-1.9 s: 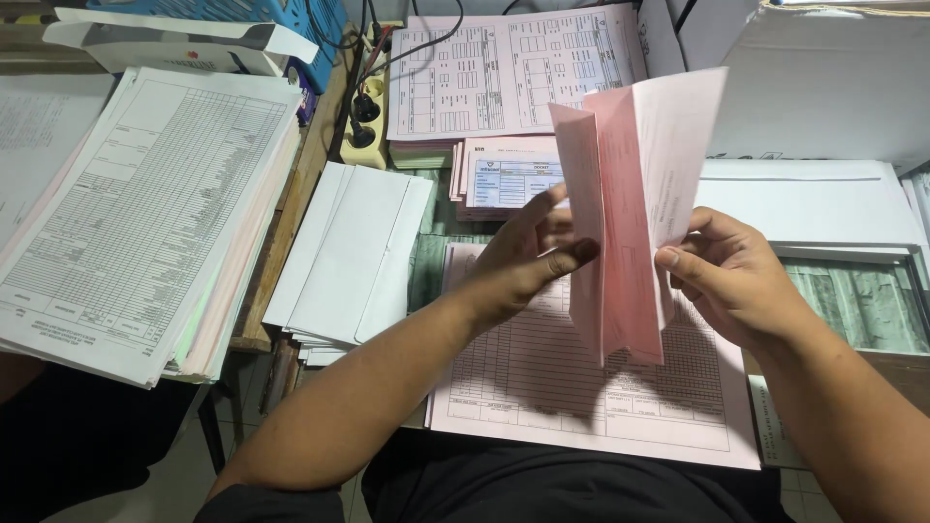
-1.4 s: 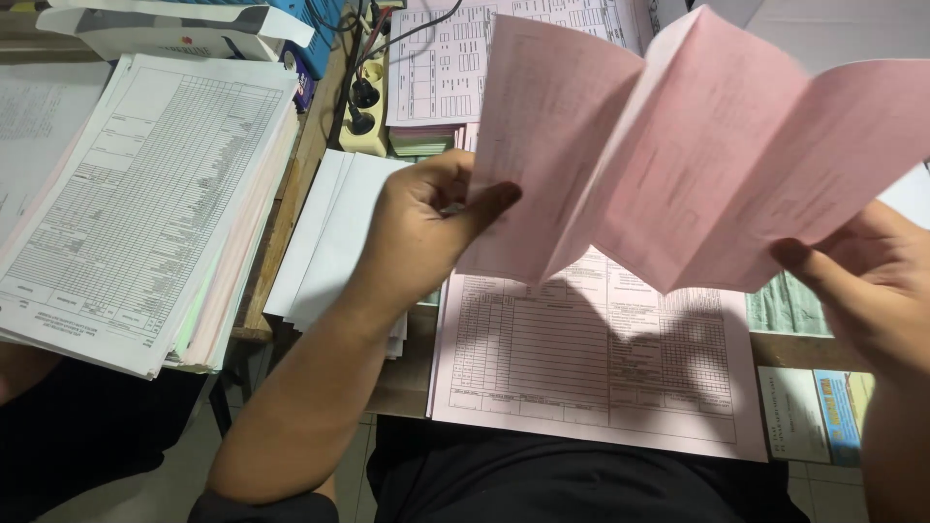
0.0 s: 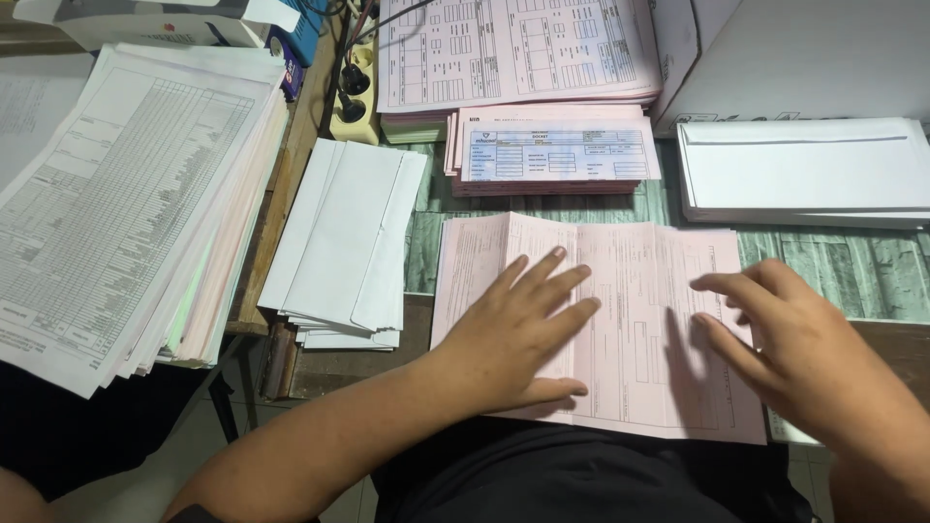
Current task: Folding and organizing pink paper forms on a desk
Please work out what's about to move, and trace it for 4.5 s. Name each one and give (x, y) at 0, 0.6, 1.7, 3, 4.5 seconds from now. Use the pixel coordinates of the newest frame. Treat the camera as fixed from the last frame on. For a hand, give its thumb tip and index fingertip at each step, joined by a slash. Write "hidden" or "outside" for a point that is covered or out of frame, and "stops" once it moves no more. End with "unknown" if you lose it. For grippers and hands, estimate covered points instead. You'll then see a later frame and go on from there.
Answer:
pink paper form with faint print: (599, 323) (594, 327) (593, 342) stops
pink form with blue printed tables: (557, 151) (557, 151) (558, 156) (568, 208) (619, 191)
left hand: (585, 396)/(597, 302) (588, 404)/(601, 305) (509, 197)/(515, 157) (557, 220)/(565, 208) (544, 219)/(533, 196)
right hand: (701, 330)/(696, 284) (592, 368)/(605, 277) (651, 229)/(641, 185) (639, 297)/(647, 278) (683, 219)/(690, 204)

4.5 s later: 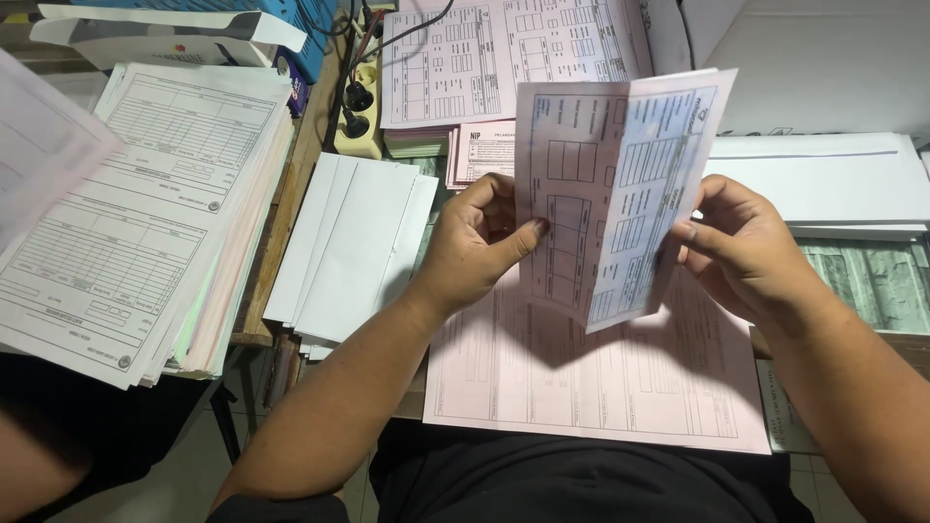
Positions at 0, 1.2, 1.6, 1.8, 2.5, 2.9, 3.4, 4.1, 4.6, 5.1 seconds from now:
pink form with blue printed tables: (618, 200) (595, 327) (591, 337) (591, 339) (580, 343) (583, 341) (587, 338) (590, 339) (584, 338) (594, 340)
left hand: (544, 228)/(533, 205) (454, 336)/(441, 262) (456, 338)/(453, 289) (456, 330)/(460, 307) (531, 373)/(494, 282) (533, 368)/(498, 279) (547, 397)/(544, 301) (601, 399)/(587, 287) (545, 386)/(501, 269) (535, 303)/(533, 225)
right hand: (681, 227)/(688, 213) (753, 352)/(765, 302) (753, 338)/(714, 289) (733, 344)/(700, 307) (692, 351)/(659, 300) (673, 362)/(648, 300) (728, 323)/(661, 295) (592, 366)/(597, 284) (651, 370)/(680, 277) (678, 292)/(646, 251)

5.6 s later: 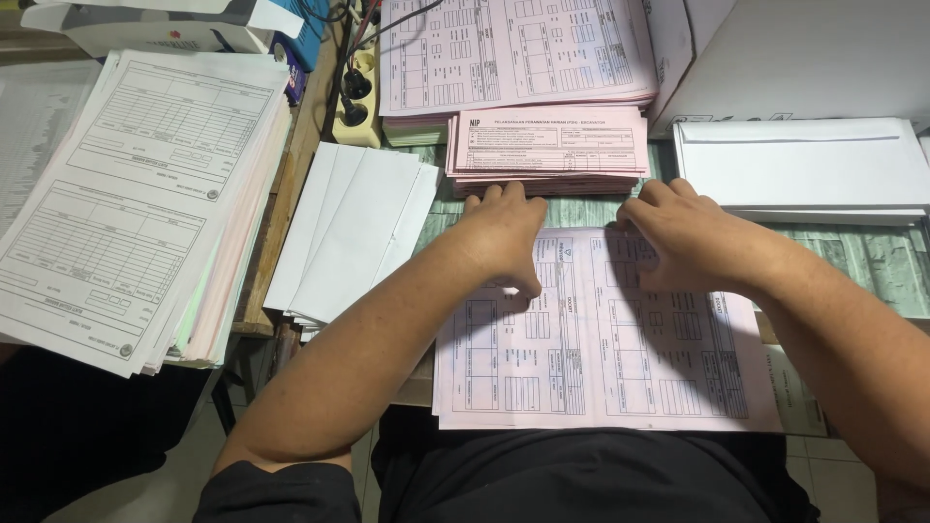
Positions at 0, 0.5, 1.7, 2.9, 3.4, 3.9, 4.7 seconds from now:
pink form with blue printed tables: (593, 328) (595, 336) (628, 307) (628, 225) (603, 317) (600, 330) (600, 330)
stack of unfolded pink forms: (596, 331) (595, 336) (628, 307) (628, 225) (603, 317) (599, 331) (599, 331)
left hand: (522, 303)/(529, 241) (521, 291)/(531, 252) (466, 280)/(472, 264) (486, 275)/(447, 232) (476, 293)/(438, 218) (591, 313)/(565, 230) (553, 337)/(500, 238)
right hand: (645, 278)/(624, 229) (650, 283)/(627, 250) (812, 293)/(810, 261) (763, 290)/(820, 250) (740, 316)/(776, 242) (636, 310)/(659, 227) (642, 326)/(672, 238)

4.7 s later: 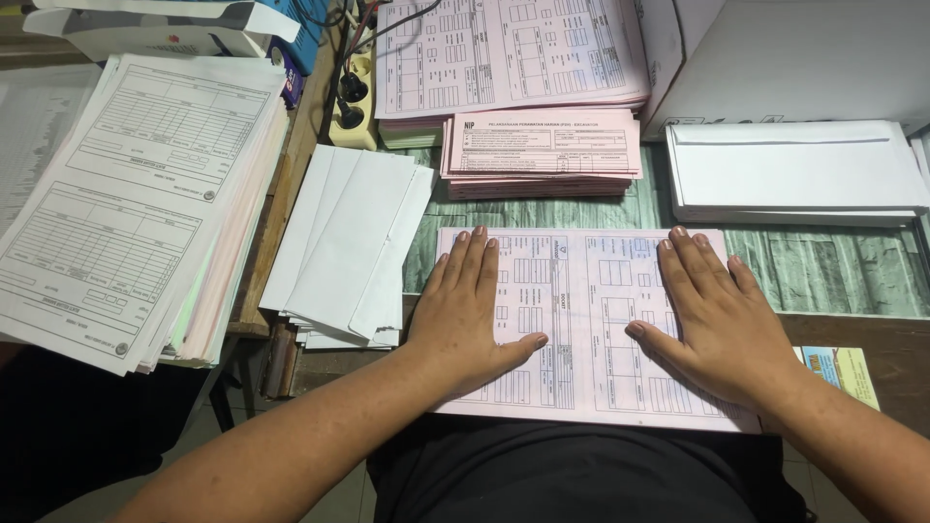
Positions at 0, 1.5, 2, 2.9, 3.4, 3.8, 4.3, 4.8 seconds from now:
pink form with dense black table: (542, 144) (618, 295) (598, 225) (636, 165) (660, 173) (585, 315) (581, 324) (590, 325)
left hand: (545, 338)/(492, 240) (588, 241)/(595, 221) (616, 273)/(605, 197) (561, 215)/(517, 143) (484, 202)/(445, 118) (489, 321)/(424, 197) (486, 321)/(455, 242) (574, 370)/(604, 301)
right hand: (633, 327)/(662, 240) (644, 320)/(572, 269) (606, 300)/(613, 214) (714, 196)/(720, 176) (858, 208)/(901, 217) (709, 323)/(746, 224) (696, 326)/(678, 286) (682, 329)/(676, 280)

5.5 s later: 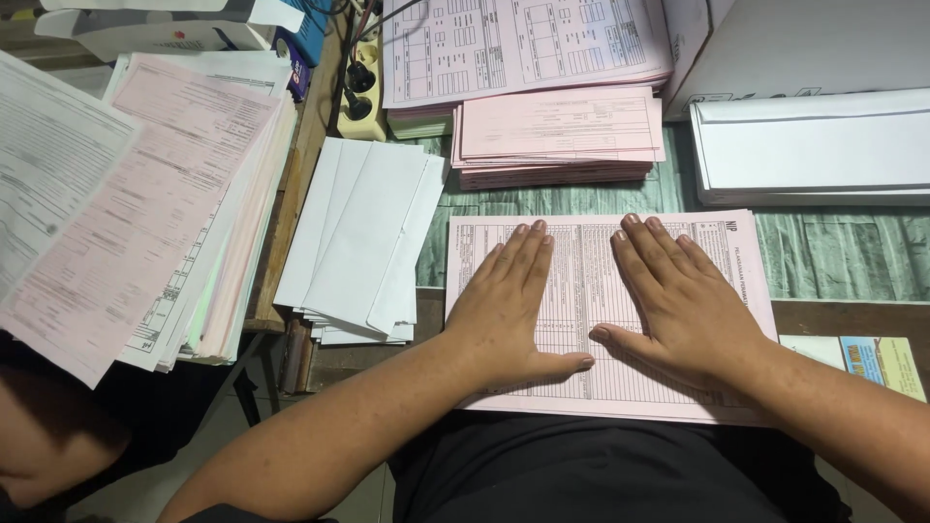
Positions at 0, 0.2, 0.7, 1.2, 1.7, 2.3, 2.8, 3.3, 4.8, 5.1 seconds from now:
pink paper form with faint print: (558, 125) (558, 125) (558, 125) (558, 125) (558, 125) (558, 125) (557, 124) (673, 177) (653, 212) (665, 209)
left hand: (593, 362)/(551, 234) (561, 350)/(514, 231) (617, 373)/(606, 281) (582, 373)/(515, 270) (635, 345)/(594, 228) (596, 305)/(530, 221) (502, 176)/(532, 143) (554, 201)/(566, 187) (641, 296)/(637, 211) (642, 291)/(636, 209)
right hand: (596, 335)/(616, 233) (639, 331)/(661, 233) (611, 344)/(619, 270) (646, 356)/(688, 267) (606, 304)/(608, 221) (632, 321)/(646, 225) (650, 263)/(625, 243) (807, 151)/(764, 169) (638, 272)/(647, 218) (643, 265)/(651, 215)

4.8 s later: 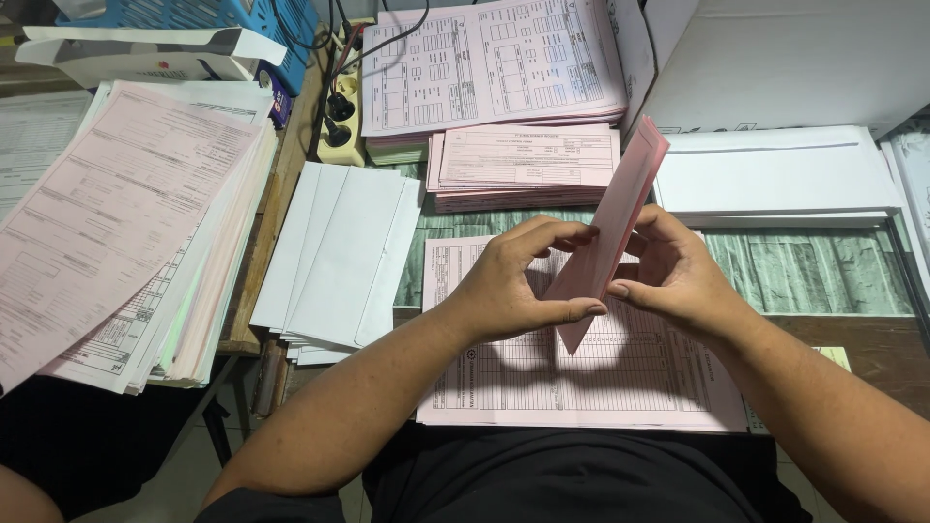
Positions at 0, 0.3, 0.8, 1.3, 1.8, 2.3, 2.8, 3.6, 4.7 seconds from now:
pink paper form with faint print: (610, 232) (620, 229) (615, 227) (612, 227) (620, 223) (625, 219) (623, 304) (571, 330) (568, 328)
left hand: (601, 309)/(595, 231) (601, 305)/(594, 229) (602, 301)/(593, 231) (600, 298)/(594, 233) (579, 276)/(588, 228) (581, 269)/(580, 259) (453, 244)/(483, 256) (436, 309)/(445, 312) (529, 367)/(486, 270)
right hand: (600, 288)/(607, 238) (604, 282)/(610, 235) (609, 280)/(613, 231) (603, 286)/(612, 228) (610, 283)/(613, 227) (605, 263)/(603, 225) (738, 302)/(727, 247) (709, 342)/(684, 333) (618, 351)/(637, 272)

